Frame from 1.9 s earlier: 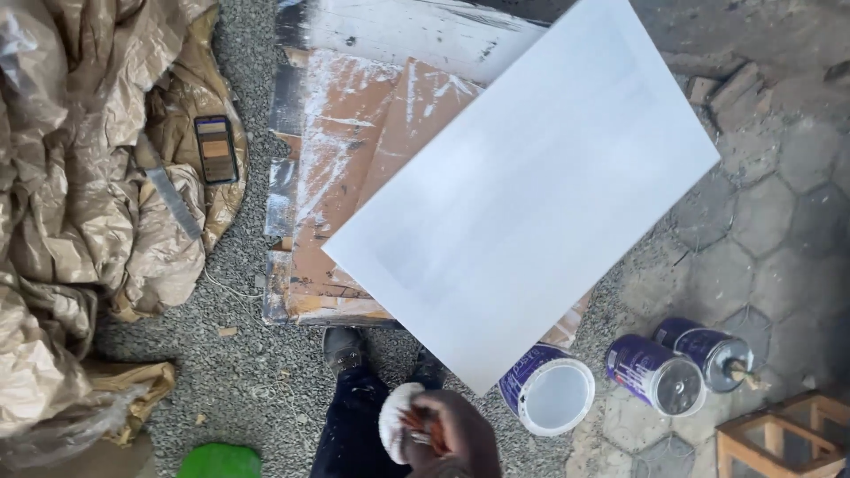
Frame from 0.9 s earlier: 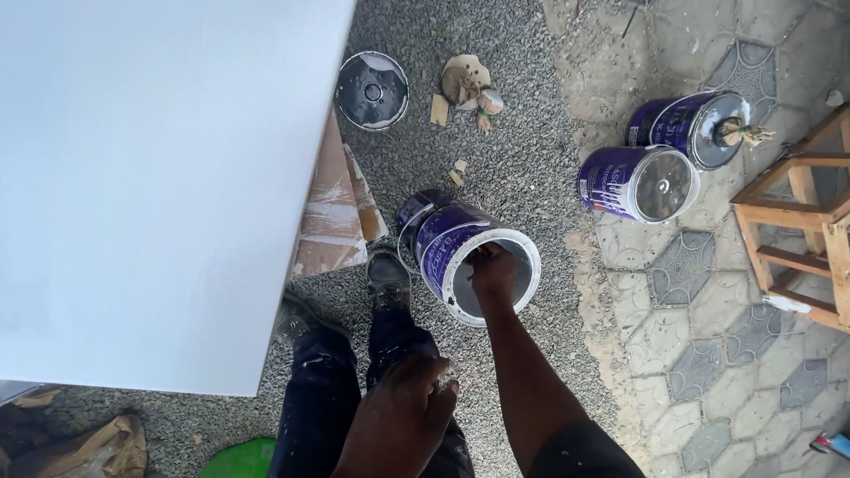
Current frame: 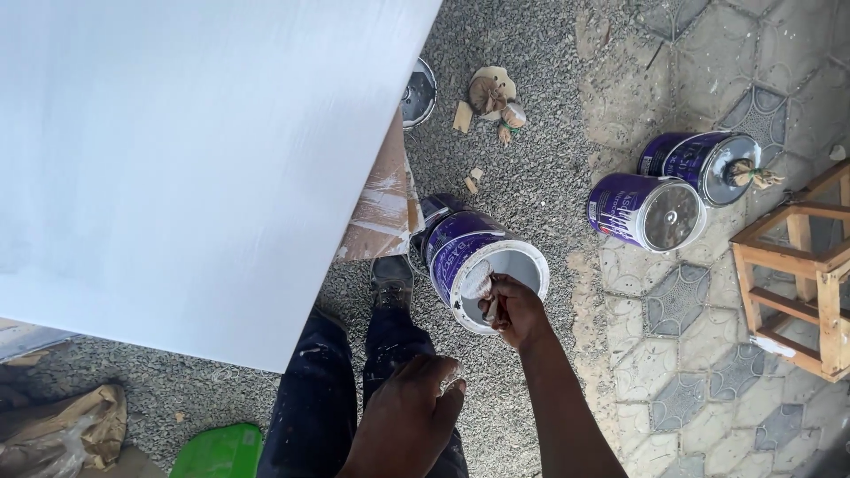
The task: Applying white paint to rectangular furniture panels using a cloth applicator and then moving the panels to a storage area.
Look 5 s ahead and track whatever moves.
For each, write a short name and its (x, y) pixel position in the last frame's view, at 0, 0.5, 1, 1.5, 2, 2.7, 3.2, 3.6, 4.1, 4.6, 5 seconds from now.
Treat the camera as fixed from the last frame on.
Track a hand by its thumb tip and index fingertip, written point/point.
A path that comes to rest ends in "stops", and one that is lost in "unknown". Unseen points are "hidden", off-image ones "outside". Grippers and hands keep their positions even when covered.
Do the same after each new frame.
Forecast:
white and orange cloth applicator: (479, 285) (493, 295) (491, 295) (559, 280) (263, 20) (147, 245) outside outside (64, 364) outside outside
left hand: (460, 387)/(459, 372) (461, 391)/(459, 377) (451, 387)/(453, 374) (431, 412)/(445, 403) outside outside outside outside outside outside outside
right hand: (491, 293)/(494, 285) (499, 284)/(494, 293) (497, 279)/(503, 294) (577, 273)/(532, 287) (271, 34)/outside (175, 227)/(151, 206) outside outside (104, 349)/(72, 327) outside outside

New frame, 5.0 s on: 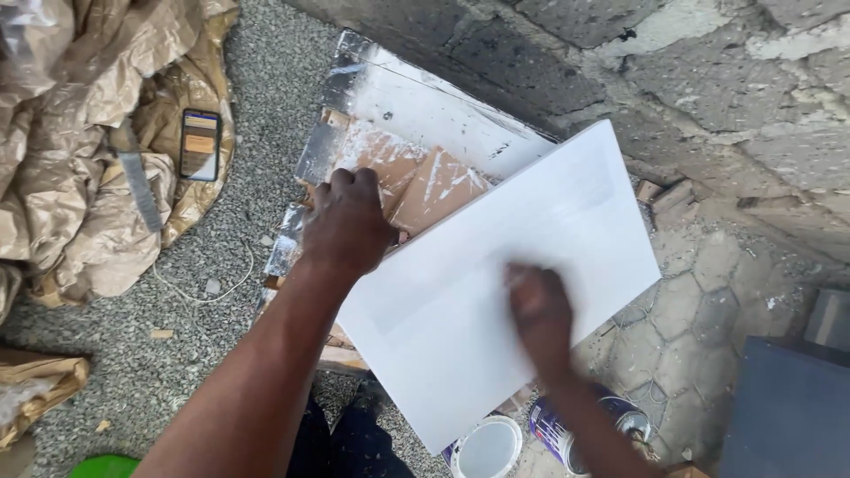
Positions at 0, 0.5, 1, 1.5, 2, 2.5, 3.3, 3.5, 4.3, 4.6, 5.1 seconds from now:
white and orange cloth applicator: (515, 276) (365, 376) (681, 145) (279, 416) outside (483, 439) (464, 438) (465, 447) (470, 468) outside (567, 462)
left hand: (395, 233)/(371, 190) (389, 237)/(369, 192) (402, 240)/(368, 189) (367, 218)/(364, 217) outside outside outside outside outside outside outside
right hand: (523, 278)/(524, 267) (395, 356)/(383, 344) (679, 149)/(686, 139) (297, 425)/(298, 400) outside (478, 441)/(475, 440) (470, 429)/(470, 438) (473, 441)/(473, 448) (475, 455)/(469, 455) (471, 471)/(469, 477) (581, 466)/(551, 440)

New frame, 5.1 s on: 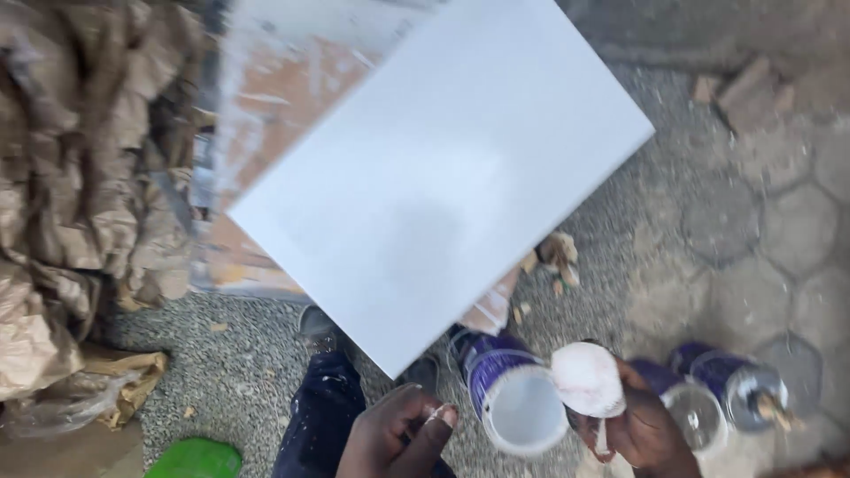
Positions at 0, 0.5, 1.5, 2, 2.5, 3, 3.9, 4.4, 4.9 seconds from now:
white and orange cloth applicator: (588, 381) (437, 150) (434, 126) outside (252, 300) outside (496, 59) outside (681, 152)
left hand: (451, 411)/(429, 437) (216, 169)/(243, 164) (296, 74)/(287, 113) (296, 70)/(282, 115) (301, 72)/(290, 116) (303, 66)/(286, 110) (291, 240)/(236, 294) unknown
right hand: (603, 381)/(570, 360) (443, 159)/(453, 130) (418, 148)/(423, 135) outside (265, 295)/(272, 293) outside (514, 52)/(513, 53) outside (695, 149)/(692, 142)

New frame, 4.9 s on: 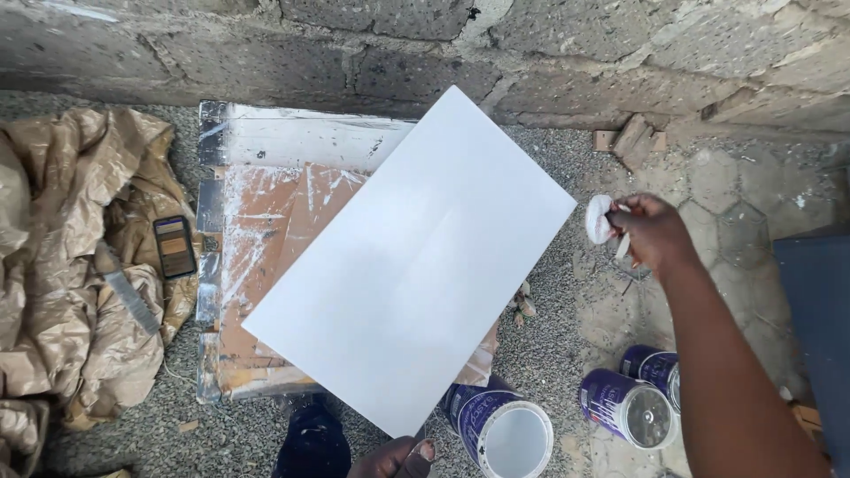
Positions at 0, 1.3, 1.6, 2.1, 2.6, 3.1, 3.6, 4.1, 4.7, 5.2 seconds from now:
white rectangular panel: (414, 263) (414, 263) (414, 263) (414, 263) (414, 263) (414, 263) (414, 263) (414, 263) (435, 258) (431, 294)
white and orange cloth applicator: (603, 220) (493, 99) (546, 157) (575, 290) (550, 352) (434, 262) (257, 129) (278, 137) stops
left hand: (435, 444)/(423, 476) (428, 373)/(445, 379) (486, 366)/(491, 370) (540, 414)/(547, 417) (506, 398)/(510, 400) (372, 379)/(378, 363) (264, 365)/(273, 353) (247, 371)/(252, 405) (277, 362)/(303, 373) (266, 351)/(285, 375)
right hand: (612, 218)/(609, 212) (502, 97)/(484, 87) (552, 153)/(526, 151) (590, 287)/(564, 280) (571, 363)/(541, 352) (444, 290)/(430, 261) (289, 132)/(270, 109) (399, 133)/(407, 101) (595, 177)/(572, 185) (564, 227)/(546, 236)

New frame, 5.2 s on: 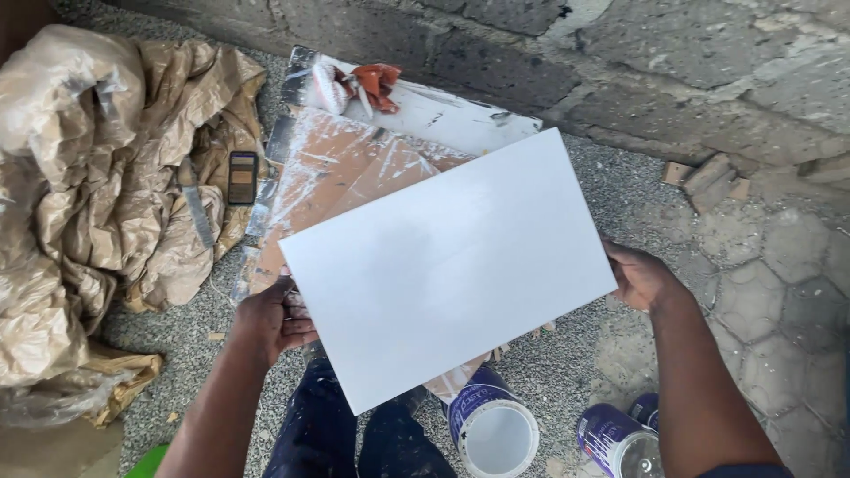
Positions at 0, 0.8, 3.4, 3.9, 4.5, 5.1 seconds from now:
white rectangular panel: (452, 270) (453, 382) outside outside outside hidden
left hand: (293, 275)/(304, 301) (250, 281)/(290, 340) outside outside unknown
right hand: (600, 240)/(580, 246) (664, 374)/(600, 365) outside outside unknown

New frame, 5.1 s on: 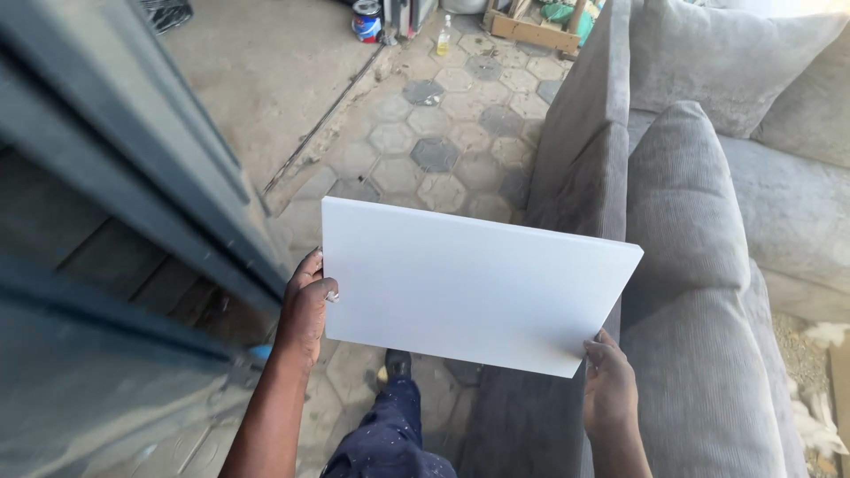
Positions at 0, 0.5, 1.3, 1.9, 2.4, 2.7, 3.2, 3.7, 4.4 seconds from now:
white rectangular panel: (469, 287) (476, 82) outside outside outside outside outside outside outside
left hand: (334, 295)/(343, 270) (380, 76)/(381, 65) outside outside outside outside outside outside outside
right hand: (590, 349)/(574, 328) (559, 130)/(554, 118) outside outside outside outside outside outside outside

